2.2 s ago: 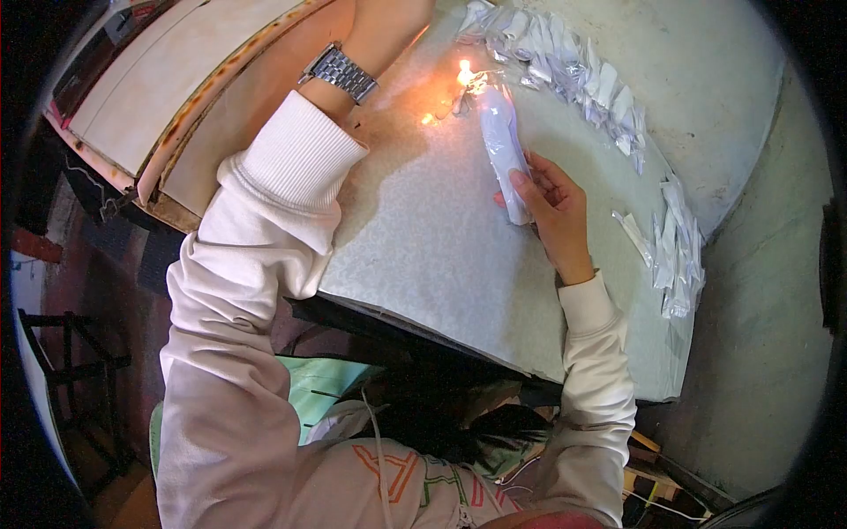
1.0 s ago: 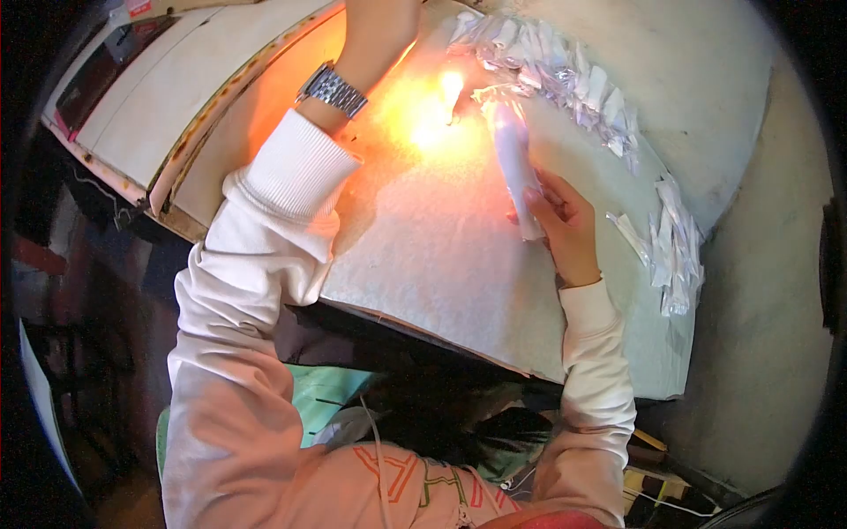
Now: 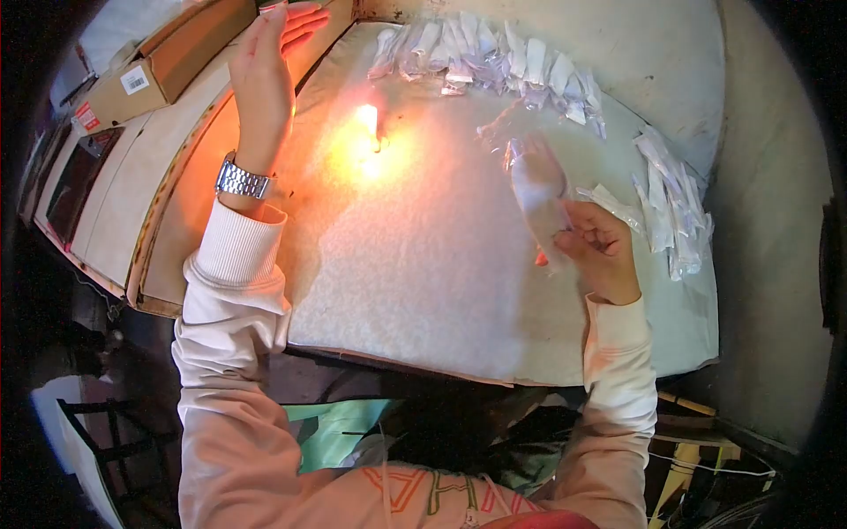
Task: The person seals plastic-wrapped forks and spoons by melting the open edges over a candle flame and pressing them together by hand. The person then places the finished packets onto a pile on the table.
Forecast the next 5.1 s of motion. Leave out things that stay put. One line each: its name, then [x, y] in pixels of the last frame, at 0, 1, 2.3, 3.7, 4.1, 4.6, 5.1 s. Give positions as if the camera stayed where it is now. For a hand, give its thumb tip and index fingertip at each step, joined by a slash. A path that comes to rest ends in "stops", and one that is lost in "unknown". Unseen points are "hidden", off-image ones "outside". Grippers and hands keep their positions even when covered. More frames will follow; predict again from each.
clear plastic packet with white fork and spoon: [537, 196] [529, 210] [533, 219] [553, 261] [558, 262] [599, 218] [628, 218]
left hand: [271, 11]/[301, 5] [266, 8]/[296, 8] [345, 37]/[357, 31] [462, 237]/[514, 237] [461, 235]/[507, 239] [456, 240]/[505, 244] [465, 236]/[505, 237]
right hand: [558, 244]/[552, 206] [571, 237]/[558, 220] [574, 257]/[562, 230] [588, 259]/[579, 246] [598, 258]/[589, 246] [636, 235]/[630, 223] [664, 222]/[658, 207]

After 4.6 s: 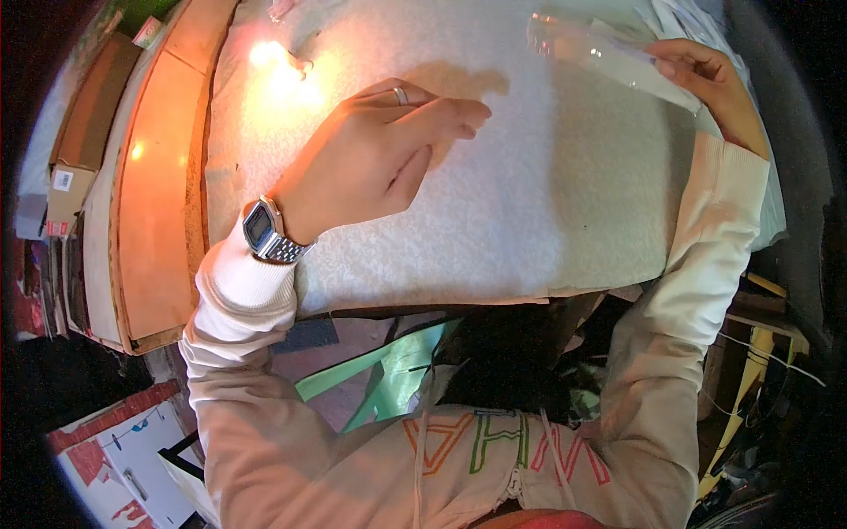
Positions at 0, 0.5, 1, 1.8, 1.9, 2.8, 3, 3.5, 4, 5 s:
clear plastic packet with white fork and spoon: [609, 58] [646, 52] [566, 86] [576, 93] [577, 92] [592, 98] [594, 102] [584, 100] [588, 97] [583, 84]
left hand: [404, 136]/[473, 116] [407, 126]/[463, 108] [464, 108]/[481, 101] [468, 130]/[476, 135] [464, 126]/[472, 131] [436, 88]/[443, 91] [425, 73]/[442, 87] [457, 109]/[458, 133] [462, 126]/[473, 122] [467, 145]/[458, 154]
right hand: [664, 71]/[651, 58] [693, 53]/[679, 35] [637, 82]/[615, 61] [636, 90]/[620, 70] [636, 91]/[618, 69] [653, 93]/[637, 73] [650, 97]/[638, 81] [647, 98]/[638, 81] [652, 93]/[641, 74] [637, 82]/[627, 69]

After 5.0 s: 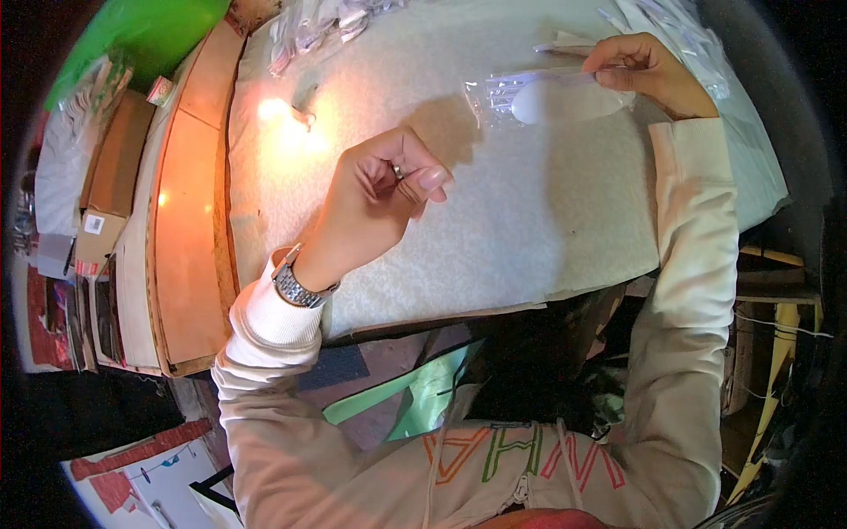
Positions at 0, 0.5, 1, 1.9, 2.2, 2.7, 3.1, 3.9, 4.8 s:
clear plastic packet with white fork and spoon: [552, 98] [530, 114] [528, 124] outside outside hidden hidden hidden hidden
left hand: [446, 175]/[440, 183] [453, 160]/[452, 156] [445, 160]/[446, 159] [427, 144]/[430, 137] [450, 175]/[451, 182] [381, 114]/[385, 101] [393, 116]/[404, 90] [380, 193]/[521, 190] [474, 216]/[470, 217]
right hand: [601, 84]/[590, 74] [586, 93]/[570, 83] [586, 109]/[566, 91] outside outside [581, 20]/[581, 7] [559, 44]/[558, 15] [480, 249]/[468, 243] [455, 426]/[478, 415]

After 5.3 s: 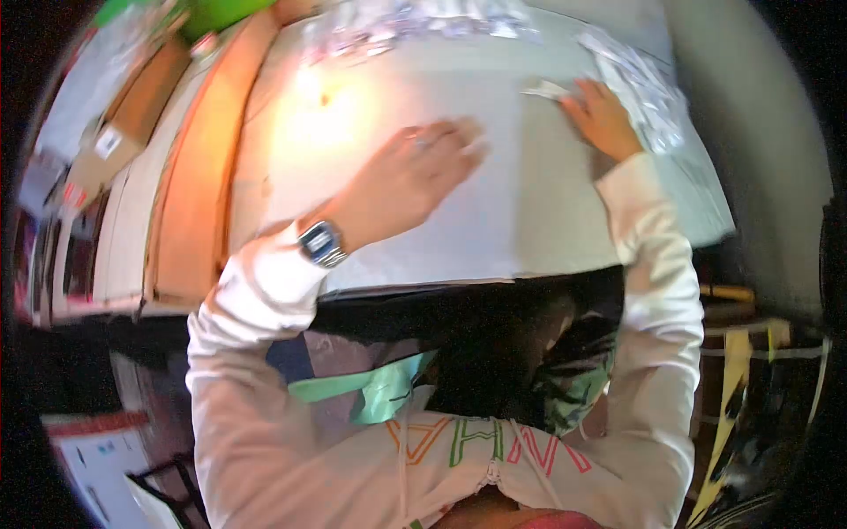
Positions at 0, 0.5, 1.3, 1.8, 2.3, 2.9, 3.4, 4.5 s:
clear plastic packet with white cutlery and napkin: [556, 93] [503, 147] [504, 143] [478, 200] [461, 232] [459, 226] [456, 225] [462, 216]
left hand: [450, 180]/[465, 160] [459, 196]/[478, 167] [454, 182]/[474, 147] [460, 198]/[464, 174] [464, 209]/[466, 201] [461, 203]/[463, 202] [462, 204]/[459, 203] [459, 195]/[451, 192]
right hand: [565, 105]/[575, 86] [643, 426]/[687, 418] [659, 508]/[695, 494] [517, 168]/[513, 142] [514, 208]/[514, 190] [494, 231]/[506, 215] [474, 233]/[482, 216] [472, 245]/[484, 247]

